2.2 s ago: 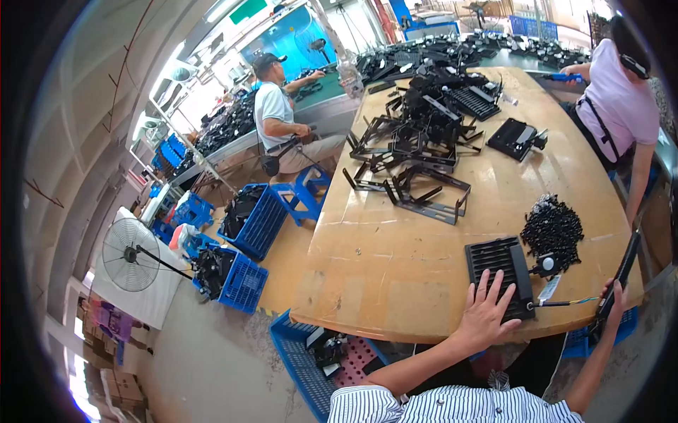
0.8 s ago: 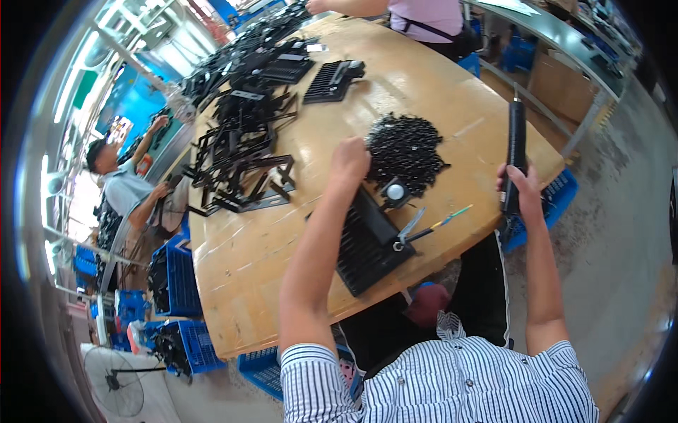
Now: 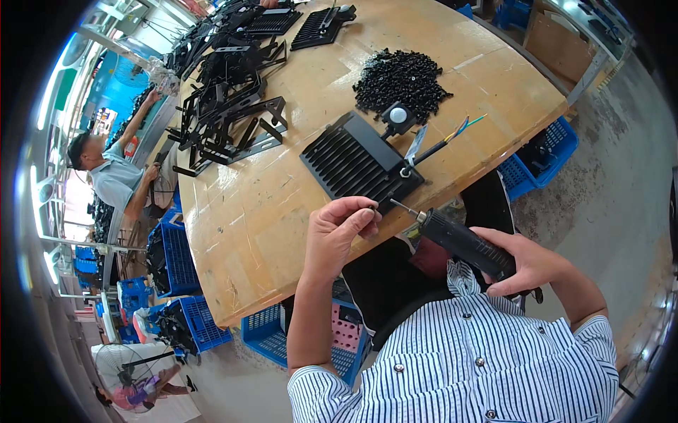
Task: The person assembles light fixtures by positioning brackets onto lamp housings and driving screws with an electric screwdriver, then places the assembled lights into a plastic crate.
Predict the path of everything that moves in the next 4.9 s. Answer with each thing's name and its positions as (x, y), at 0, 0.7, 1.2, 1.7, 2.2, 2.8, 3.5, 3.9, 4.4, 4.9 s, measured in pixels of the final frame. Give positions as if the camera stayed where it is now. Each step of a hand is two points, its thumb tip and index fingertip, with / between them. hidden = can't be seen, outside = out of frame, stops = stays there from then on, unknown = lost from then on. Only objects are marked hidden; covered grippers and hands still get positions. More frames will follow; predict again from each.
black finned lamp housing with sensor and cable: (358, 166) (358, 166) (358, 166) (358, 166) (358, 166) (377, 166) stops
black electric screwdriver: (468, 245) (466, 245) (468, 261) (461, 267) (461, 270) (493, 244) (504, 244) (504, 245) (499, 249) (493, 256)
small black screw: (375, 208) (388, 211) (394, 238) (389, 252) (397, 253) (437, 198) (447, 202) (452, 205) (445, 201) (440, 202)
left hand: (366, 209)/(371, 203) (381, 209)/(386, 204) (391, 242)/(396, 237) (387, 254)/(389, 247) (393, 253)/(397, 248) (390, 186)/(370, 149) (349, 86)/(350, 82) (345, 83)/(350, 86) (346, 93)/(344, 93) (326, 168)/(329, 167)
right hand: (493, 296)/(468, 232) (496, 289)/(472, 225) (494, 295)/(471, 242) (486, 292)/(462, 246) (486, 297)/(462, 250) (507, 289)/(493, 230) (512, 286)/(502, 231) (513, 282)/(502, 230) (510, 292)/(500, 237) (502, 304)/(497, 244)

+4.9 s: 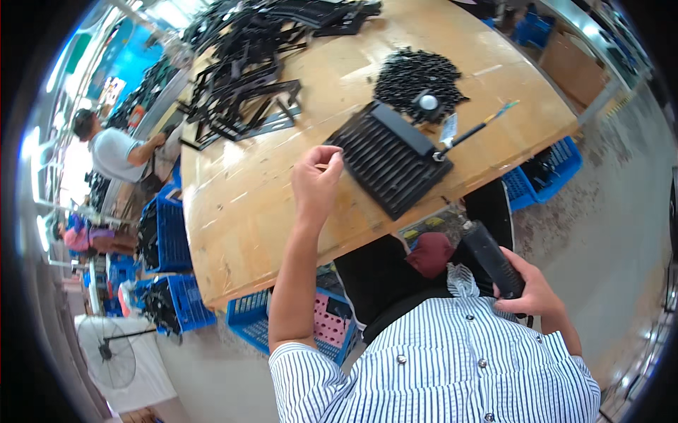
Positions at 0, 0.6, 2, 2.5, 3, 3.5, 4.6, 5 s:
black electric screwdriver: (493, 259) (507, 244) (508, 246) (515, 253) (504, 255) (504, 241) (494, 251) (509, 248)
black U-shaped metal bracket: hidden hidden (303, 183) (349, 177) (337, 133) (363, 187) stops
small black screw: (445, 200) (478, 177) (481, 171) (491, 180) (470, 190) (475, 182) (445, 188) (469, 186)
left hand: (336, 155)/(338, 154) (336, 109)/(332, 107) (371, 228)/(368, 224) (396, 218)/(393, 206) (369, 152)/(358, 137) (368, 86)/(371, 87) (347, 98)/(345, 96) (362, 74)/(365, 72)
right hand: (497, 307)/(497, 248) (506, 295)/(505, 230) (505, 295)/(504, 230) (512, 303)/(511, 238) (505, 299)/(503, 237) (505, 286)/(502, 230) (499, 296)/(493, 236) (510, 293)/(507, 235)

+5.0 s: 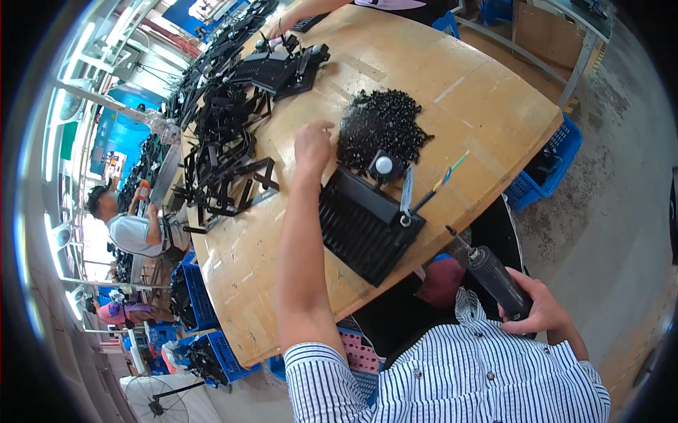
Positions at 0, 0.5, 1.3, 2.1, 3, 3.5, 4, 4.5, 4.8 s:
black electric screwdriver: (500, 283) (491, 286) (476, 291) (461, 290) (460, 293) (464, 290) (466, 288) stops
black U-shaped metal bracket: (345, 263) (345, 263) (341, 257) (325, 243) (339, 254) (342, 248) (344, 252) (346, 253) (347, 258)
small black screw: (450, 229) (438, 234) (417, 241) (399, 244) (398, 242) (407, 241) stops
left hand: (328, 132)/(332, 128) (338, 122)/(338, 120) (320, 201)/(320, 198) (383, 233)/(382, 230) (309, 216)/(299, 201) (306, 195)/(305, 190) (306, 199)/(306, 188) (315, 198)/(308, 185) (341, 205)/(312, 184)

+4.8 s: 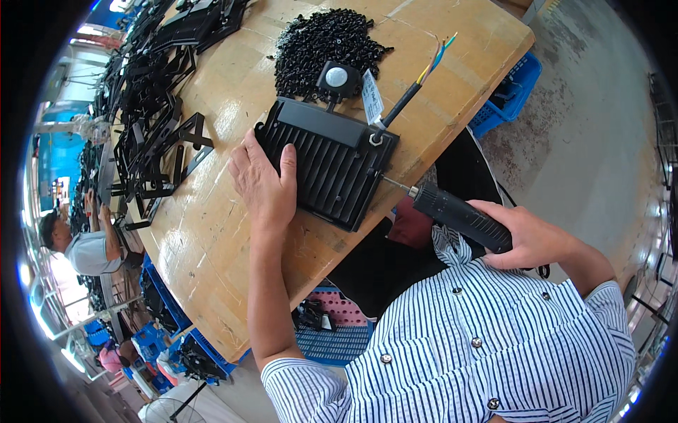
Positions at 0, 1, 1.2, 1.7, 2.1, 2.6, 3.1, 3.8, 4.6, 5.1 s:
black finned lamp housing with sensor and cable: (326, 162) (326, 158) (327, 156) (308, 155) (279, 234) (259, 233) (298, 181) (304, 172) stops
black electric screwdriver: (464, 218) (483, 209) (480, 210) (500, 198) (517, 164) (456, 108) (471, 98) (522, 128) (436, 247) (445, 248)
black U-shaped metal bracket: (307, 211) (307, 210) (310, 204) (282, 193) (233, 224) (242, 190) (327, 133) stops
small black screw: hidden hidden hidden hidden hidden hidden hidden hidden (328, 230) (350, 241)
left hand: (288, 147)/(249, 131) (288, 145)/(249, 129) (291, 139)/(252, 124) (371, 129)/(337, 108) (290, 278)/(286, 268) (210, 252)/(202, 236) (230, 163)/(231, 147) (267, 64)/(275, 59) (324, 235)/(299, 184) (346, 244)/(340, 203)
right hand: (489, 260)/(469, 203) (522, 241)/(481, 241) (503, 239)/(479, 215) (502, 249)/(502, 200) (512, 215)/(511, 174) (465, 168)/(455, 127) (474, 155)/(466, 112) (523, 177)/(512, 135) (476, 289)/(446, 238) (481, 280)/(457, 234)

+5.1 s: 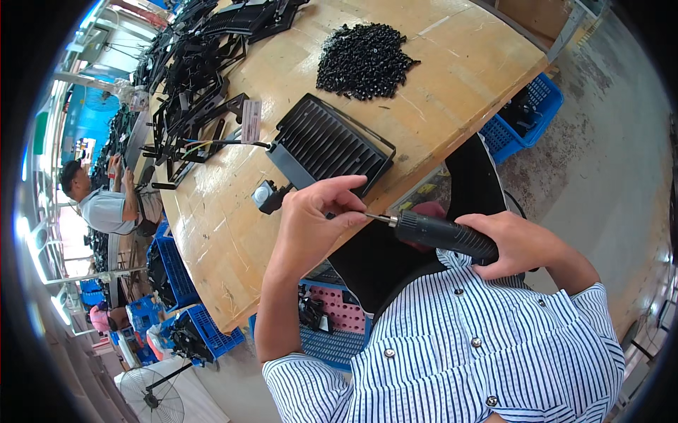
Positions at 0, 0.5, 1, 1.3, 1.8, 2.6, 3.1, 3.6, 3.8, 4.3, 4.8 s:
black finned lamp housing with sensor and cable: (329, 146) (329, 146) (329, 146) (329, 146) (329, 146) (348, 147) (346, 146) (344, 143) stops
black electric screwdriver: (447, 236) (462, 216) (492, 192) (490, 188) (473, 223) (456, 215) (458, 214) (463, 209) (459, 211) (460, 212) (465, 224)
black U-shaped metal bracket: (358, 123) (358, 123) (358, 123) (358, 123) (358, 123) (362, 107) (361, 107) (364, 110) (360, 107) (360, 105) (365, 110)
small black screw: (362, 213) (393, 174) (431, 133) (430, 130) (399, 179) (381, 171) (381, 172) (382, 170) (381, 169) (385, 171) (388, 174)
left hand: (358, 216)/(359, 177) (390, 167)/(380, 124) (309, 64)/(309, 59) (316, 62)/(315, 62) (340, 159)/(341, 154) (364, 168)/(362, 165) (364, 173)/(369, 168) (352, 170)/(363, 146) (352, 168)/(360, 150) (356, 168)/(363, 153) (359, 176)/(366, 155)
right hand: (478, 270)/(459, 224) (487, 259)/(467, 210) (507, 239)/(493, 195) (506, 237)/(492, 192) (497, 262)/(478, 221) (482, 254)/(466, 212) (483, 254)/(465, 209) (489, 245)/(470, 203) (487, 248)/(471, 206) (485, 247)/(473, 207) (486, 262)/(472, 242)

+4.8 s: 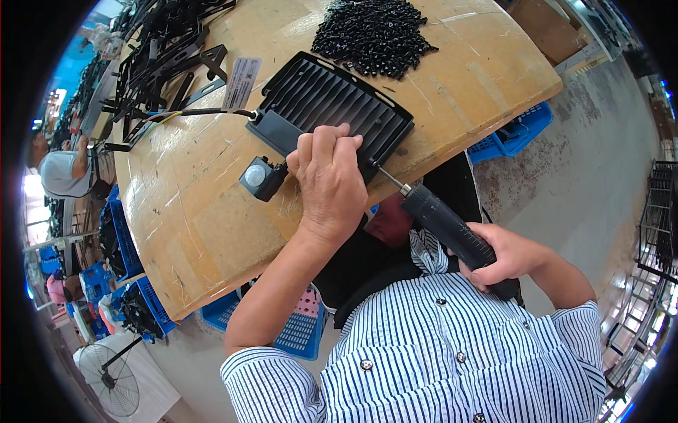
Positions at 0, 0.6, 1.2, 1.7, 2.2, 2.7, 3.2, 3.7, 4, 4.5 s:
black finned lamp housing with sensor and cable: (332, 115) (321, 103) (299, 146) (304, 139) (296, 137) (298, 138) (297, 136) (300, 137) (297, 136) (294, 135)
black electric screwdriver: (453, 233) (443, 218) (396, 72) (396, 94) (402, 91) (408, 90) stops
black U-shaped metal bracket: (366, 84) (351, 68) (312, 92) (327, 93) (325, 90) (336, 92) (330, 91) stops
left hand: (341, 160)/(355, 138) (351, 147)/(352, 135) (374, 137)/(375, 114) (375, 143)/(379, 129) (371, 145)/(378, 123) (379, 135)/(386, 126) (376, 134)/(384, 123) (380, 139)/(387, 125) (376, 132)/(385, 128) (367, 125)/(380, 111)
right hand: (472, 279)/(456, 253) (465, 270)/(451, 240) (435, 107)/(396, 88) (434, 122)/(395, 110) (441, 112)/(402, 111) (449, 107)/(412, 111) (448, 109)/(407, 111) (451, 114)/(411, 114) (452, 115)/(411, 115) (448, 110)/(400, 111)

